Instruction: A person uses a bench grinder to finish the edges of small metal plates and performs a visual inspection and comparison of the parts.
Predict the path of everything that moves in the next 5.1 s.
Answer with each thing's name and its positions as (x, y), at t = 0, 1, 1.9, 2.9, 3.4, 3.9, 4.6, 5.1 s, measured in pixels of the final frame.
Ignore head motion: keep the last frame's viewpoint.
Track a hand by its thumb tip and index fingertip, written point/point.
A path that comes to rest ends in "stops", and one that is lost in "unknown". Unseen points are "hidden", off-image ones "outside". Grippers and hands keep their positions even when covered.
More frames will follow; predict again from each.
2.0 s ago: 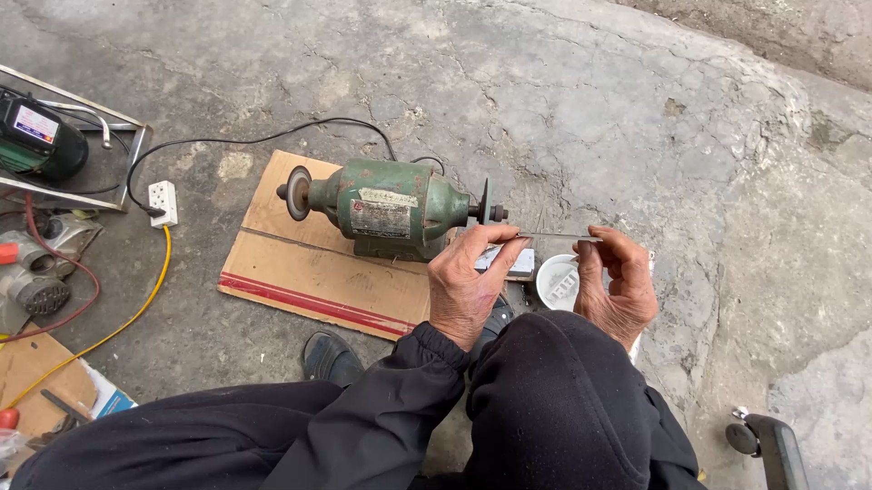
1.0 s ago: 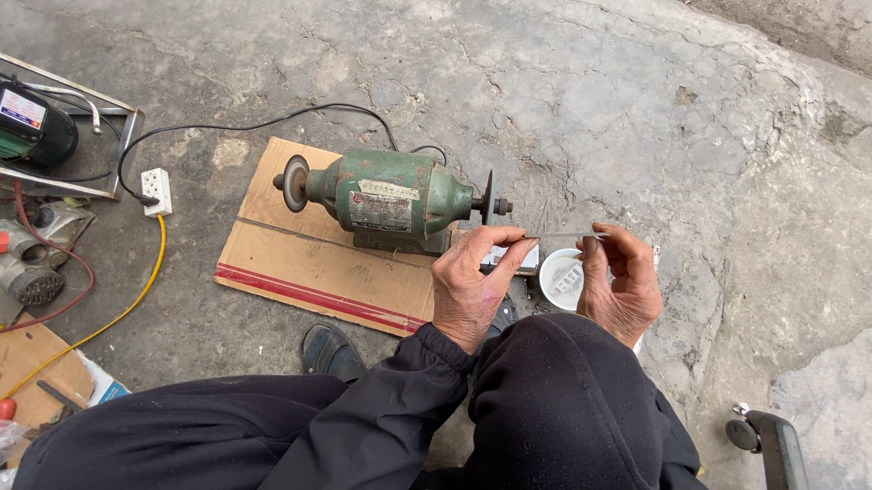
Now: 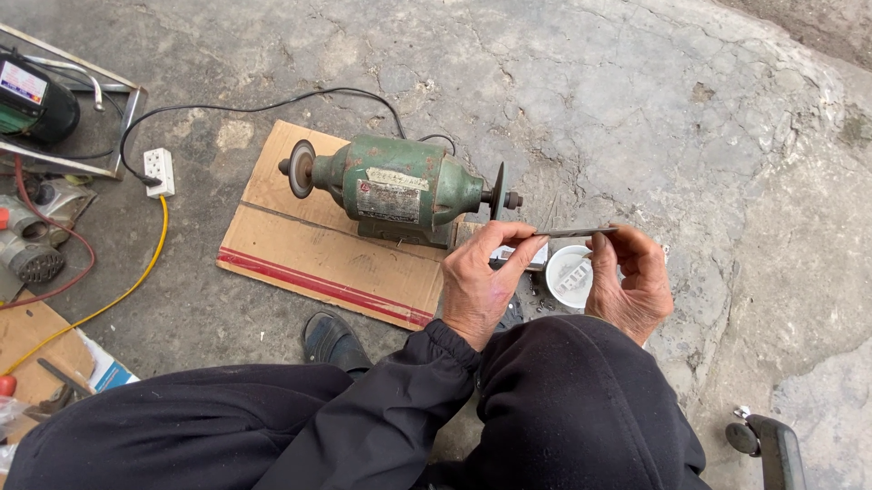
slotted metal blade plate: (572, 231) (507, 236) (508, 233) (515, 231) (515, 231) (512, 232) (507, 234) (501, 236)
left hand: (541, 239)/(531, 235) (488, 247)/(480, 247) (491, 247)/(484, 247) (496, 242)/(488, 242) (496, 243)/(488, 243) (493, 244)/(486, 244) (488, 247)/(481, 246) (484, 248)/(477, 248)
right hand: (595, 235)/(615, 229) (529, 234)/(531, 229) (529, 230)/(535, 226) (536, 229)/(539, 224) (535, 228)/(539, 223) (533, 229)/(536, 225) (528, 230)/(531, 226) (523, 232)/(526, 228)

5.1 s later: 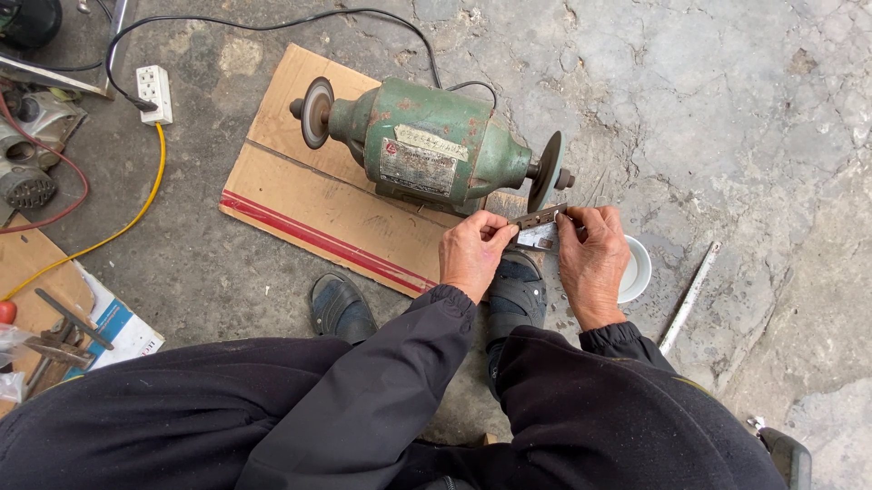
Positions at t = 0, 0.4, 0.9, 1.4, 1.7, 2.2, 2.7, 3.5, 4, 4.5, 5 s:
slotted metal blade plate: (537, 218) (534, 218) (531, 219) (526, 221) (522, 222) stops
left hand: (515, 229)/(507, 227) (511, 230)/(503, 227) (507, 232)/(498, 229) (503, 233)/(495, 230) (500, 233)/(492, 231) (496, 235)/(487, 233) stops
right hand: (563, 216)/(567, 213) (560, 217)/(564, 213) (557, 218)/(559, 212) (553, 219)/(553, 214) (549, 220)/(550, 214) (544, 221)/(545, 214) stops

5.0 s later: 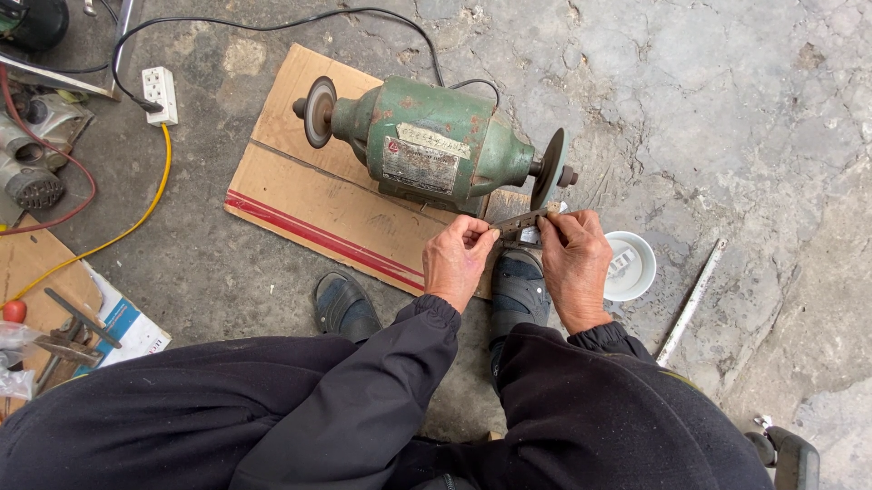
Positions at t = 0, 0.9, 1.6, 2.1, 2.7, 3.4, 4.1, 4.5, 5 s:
slotted metal blade plate: (519, 222) (524, 221) (529, 219) (533, 218) (540, 216) (552, 213) stops
left hand: (496, 234)/(488, 233) (502, 232)/(492, 230) (505, 231)/(496, 229) (508, 230)/(499, 229) (516, 228)/(506, 228) (529, 224)/(518, 224) stops
right hand: (545, 220)/(547, 215) (549, 219)/(551, 213) (554, 217)/(556, 213) (558, 216)/(559, 211) (564, 214)/(569, 209) (580, 212)/(582, 206) stops

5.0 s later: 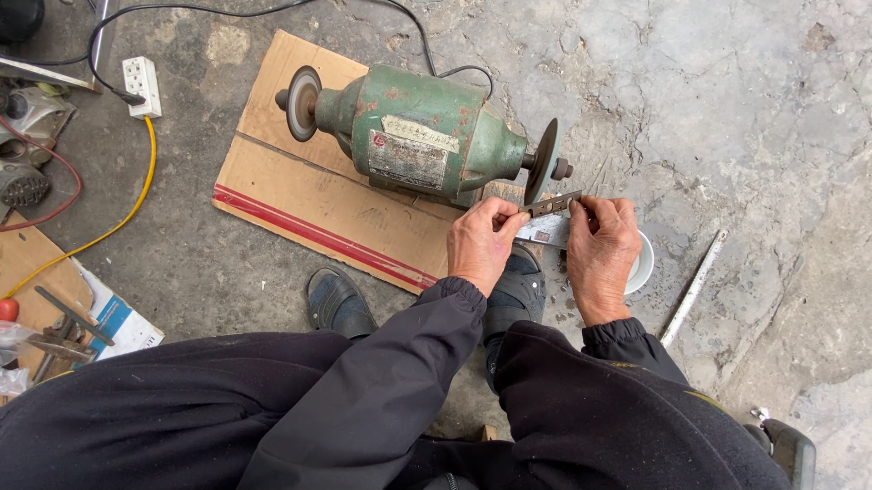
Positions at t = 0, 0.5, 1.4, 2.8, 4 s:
slotted metal blade plate: (550, 206) (545, 207) (538, 208) (524, 212) (514, 215)
left hand: (528, 217)/(516, 216) (521, 219)/(510, 218) (516, 220)/(505, 219) (500, 225)/(491, 223) (491, 228)/(481, 226)
right hand: (577, 203)/(578, 200) (572, 204)/(574, 201) (565, 206)/(567, 202) (549, 210)/(551, 208) (540, 213)/(542, 211)

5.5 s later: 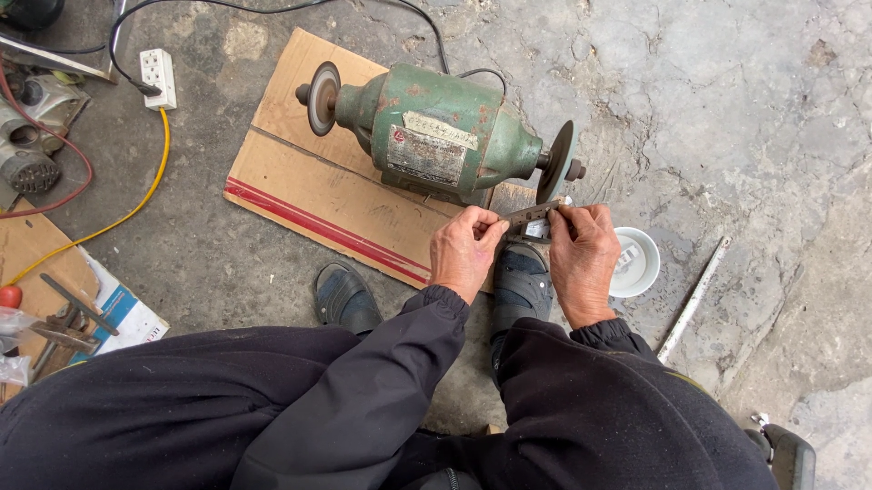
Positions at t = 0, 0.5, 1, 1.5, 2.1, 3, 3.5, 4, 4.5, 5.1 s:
slotted metal blade plate: (529, 214) (534, 213) (538, 212) (541, 211) (547, 210) (555, 207) (558, 206) (562, 205) stops
left hand: (506, 225)/(496, 224) (510, 223)/(500, 223) (513, 223)/(502, 221) (516, 221)/(507, 221) (524, 220)/(513, 220) (530, 218)/(519, 217) (532, 216)/(521, 215) (538, 216)/(525, 215) stops
right hand: (555, 212)/(557, 211) (558, 211)/(561, 209) (563, 209)/(565, 207) (567, 208)/(570, 205) (573, 206)/(578, 203) (580, 206)/(583, 201) (582, 204)/(585, 201) (586, 202)/(589, 201) stops

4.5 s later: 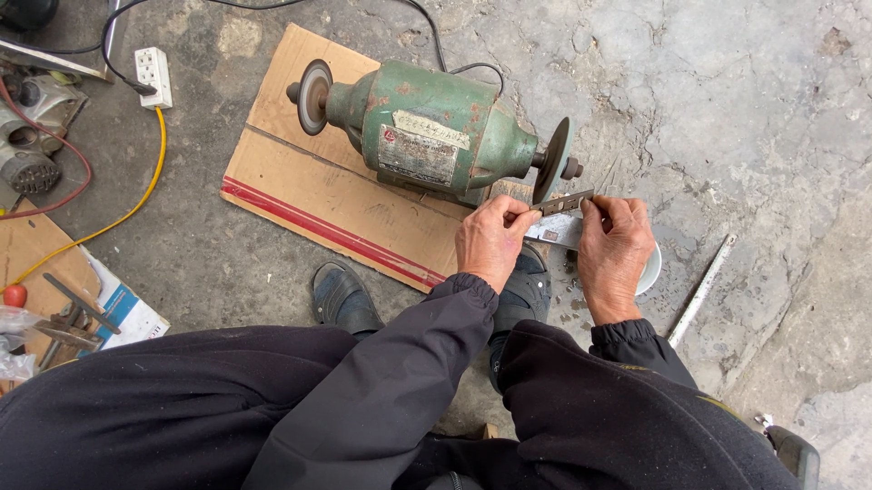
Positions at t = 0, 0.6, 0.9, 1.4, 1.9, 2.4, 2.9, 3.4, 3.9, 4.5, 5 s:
slotted metal blade plate: (563, 204) (565, 203) (572, 238) (688, 298) (690, 278) (738, 244) (724, 213) (663, 209) (666, 216) (676, 230) (593, 195)
left hand: (539, 214)/(525, 213) (541, 214)/(527, 213) (546, 255)/(535, 259) (438, 221)/(425, 193) (444, 218)/(443, 205) (479, 121)/(460, 67) (470, 123)/(456, 79) (471, 125)/(458, 79) (558, 190)/(561, 160) (628, 231)/(617, 208) (573, 181)/(561, 181)
right hand: (588, 201)/(591, 200) (591, 203)/(593, 201) (604, 232)/(610, 223) (719, 312)/(732, 320) (723, 295)/(734, 304) (778, 276)/(789, 282) (768, 259)/(771, 254) (707, 249)/(707, 240) (714, 258)/(704, 255) (720, 256)/(709, 258) (634, 276)/(636, 273)

